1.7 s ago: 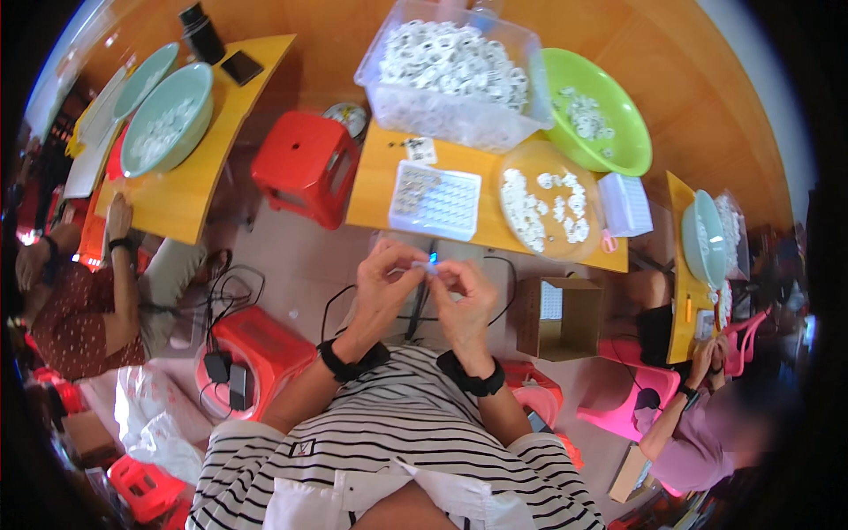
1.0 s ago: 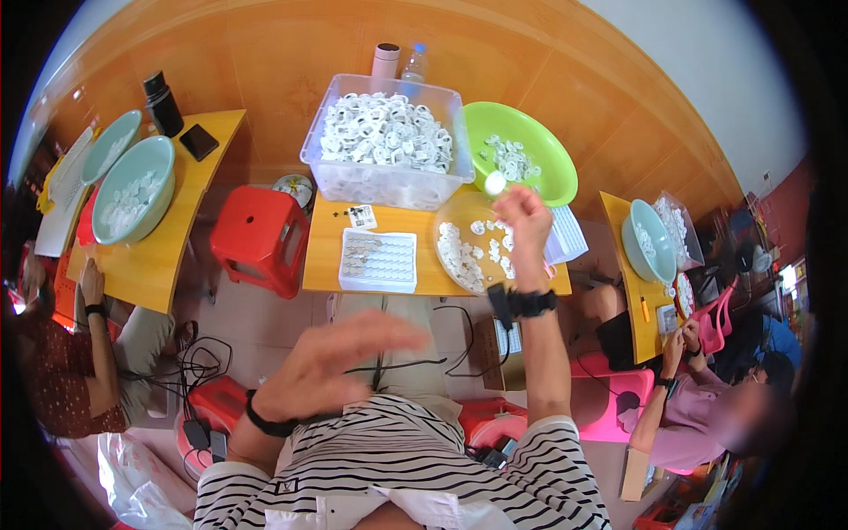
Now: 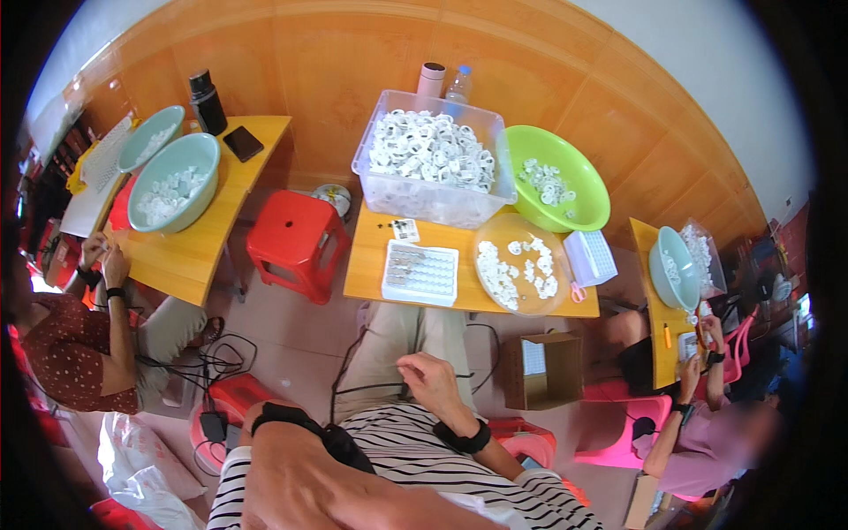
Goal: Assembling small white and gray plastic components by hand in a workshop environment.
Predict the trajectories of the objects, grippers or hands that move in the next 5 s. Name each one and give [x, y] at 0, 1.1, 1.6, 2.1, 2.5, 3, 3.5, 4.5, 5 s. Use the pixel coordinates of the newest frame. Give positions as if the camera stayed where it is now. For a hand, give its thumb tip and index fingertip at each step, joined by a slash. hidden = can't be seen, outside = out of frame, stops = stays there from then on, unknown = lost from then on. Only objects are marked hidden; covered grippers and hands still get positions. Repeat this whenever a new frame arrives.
round white plastic LED housing: hidden hidden hidden hidden hidden hidden [548, 283] [450, 326] [434, 324]
left hand: outside outside [629, 240]/[686, 279] [701, 462]/[680, 479] [465, 481]/[510, 453] [358, 323]/[380, 332] [373, 326]/[389, 334] [434, 321]/[440, 312] [427, 316]/[428, 317]
right hand: [402, 369]/[402, 365] [399, 373]/[396, 370] [397, 377]/[395, 374] [441, 346]/[439, 340] [557, 287]/[557, 283] [545, 293]/[546, 285] [553, 277]/[557, 271] [464, 323]/[442, 321] [452, 317]/[442, 317]

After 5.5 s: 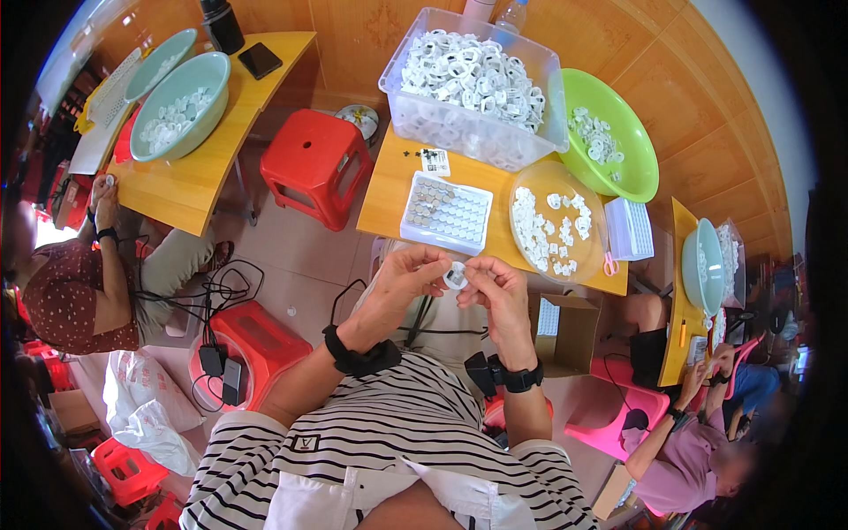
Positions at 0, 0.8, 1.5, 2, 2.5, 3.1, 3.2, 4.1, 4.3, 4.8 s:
round white plastic LED housing: [456, 276] [411, 271] [411, 268] [420, 269] stops
silver button battery: hidden hidden [452, 209] [421, 268] [419, 278] [418, 273] [414, 274] hidden hidden hidden
silver button battery: hidden hidden hidden hidden hidden [449, 197] [445, 199] [423, 269] [422, 271] hidden
left hand: [445, 263]/[452, 265] [398, 262]/[410, 261] [398, 259]/[410, 258] [408, 260]/[420, 256] stops
right hand: [470, 270]/[464, 267] [462, 201]/[457, 194] [456, 210]/[457, 208] [432, 274]/[429, 262] [427, 279]/[425, 274] [454, 202]/[454, 196] [452, 202]/[453, 197] [432, 273]/[437, 265] [431, 278]/[434, 270] [430, 277]/[429, 270]

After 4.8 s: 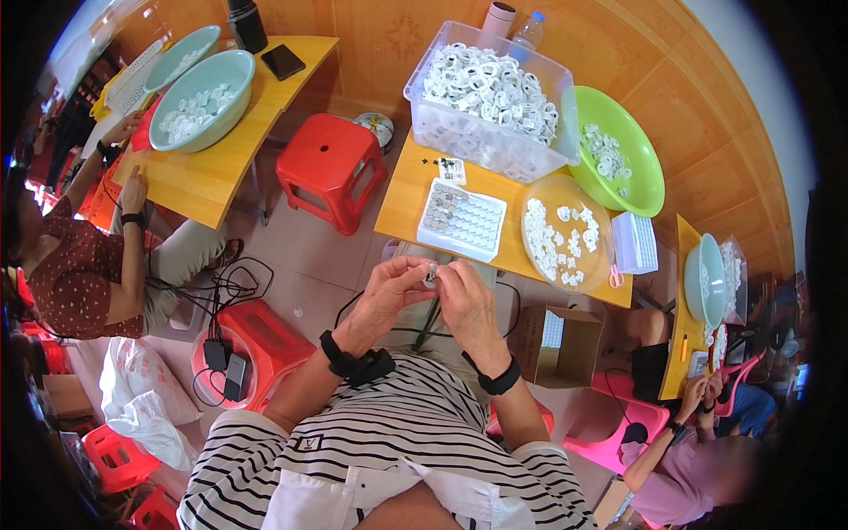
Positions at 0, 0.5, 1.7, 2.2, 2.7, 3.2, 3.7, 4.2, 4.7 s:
round white plastic LED housing: [431, 276] [435, 279] [439, 289] [441, 280] [438, 283] [431, 295] [437, 298] [445, 288] [429, 290]
small white plastic cover: hidden hidden hidden hidden hidden hidden [557, 258] [510, 267] [496, 300]
left hand: [424, 266]/[432, 266] [431, 270]/[441, 270] [432, 278]/[443, 280] [432, 270]/[444, 272] [435, 276]/[445, 276] [421, 283]/[430, 286] [427, 285]/[436, 289] [435, 276]/[446, 278] [418, 276]/[430, 278]
right hand: [443, 280]/[442, 272] [441, 285]/[443, 278] [444, 286]/[446, 285] [449, 277]/[447, 273] [445, 280]/[442, 277] [575, 255]/[576, 251] [560, 259]/[557, 252] [515, 273]/[514, 263] [498, 305]/[499, 297]

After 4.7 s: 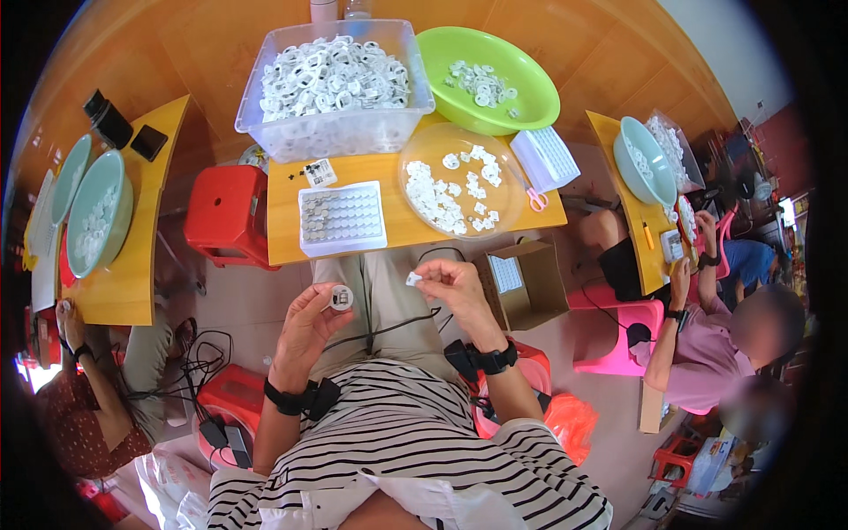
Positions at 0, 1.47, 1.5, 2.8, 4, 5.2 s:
round white plastic LED housing: [341, 298] [329, 333] [333, 331] [338, 310] [354, 295] [364, 295]
small white plastic cover: hidden hidden hidden [480, 205] [354, 288] [365, 291]
left hand: [324, 290]/[337, 286] [314, 325]/[326, 319] [315, 325]/[327, 319] [323, 301]/[332, 299] [338, 284]/[354, 281] [356, 280]/[367, 277]
right hand: [417, 283]/[415, 274] [497, 241]/[497, 234] [494, 245]/[495, 237] [483, 207]/[488, 204] [369, 291]/[360, 282] [374, 288]/[372, 284]

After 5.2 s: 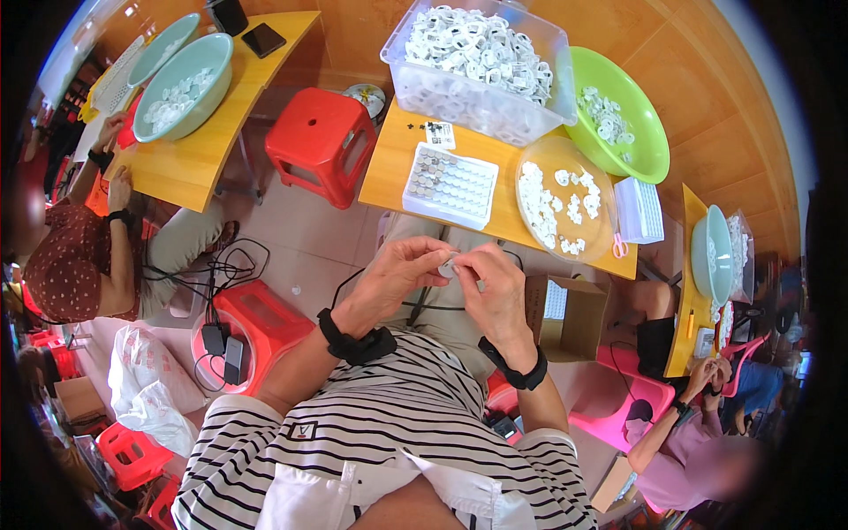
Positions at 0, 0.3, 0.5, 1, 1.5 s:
left hand: [445, 251]/[454, 253] [448, 258]/[455, 257] [449, 257]/[456, 253] [448, 262]/[450, 258] [447, 269]/[453, 251]

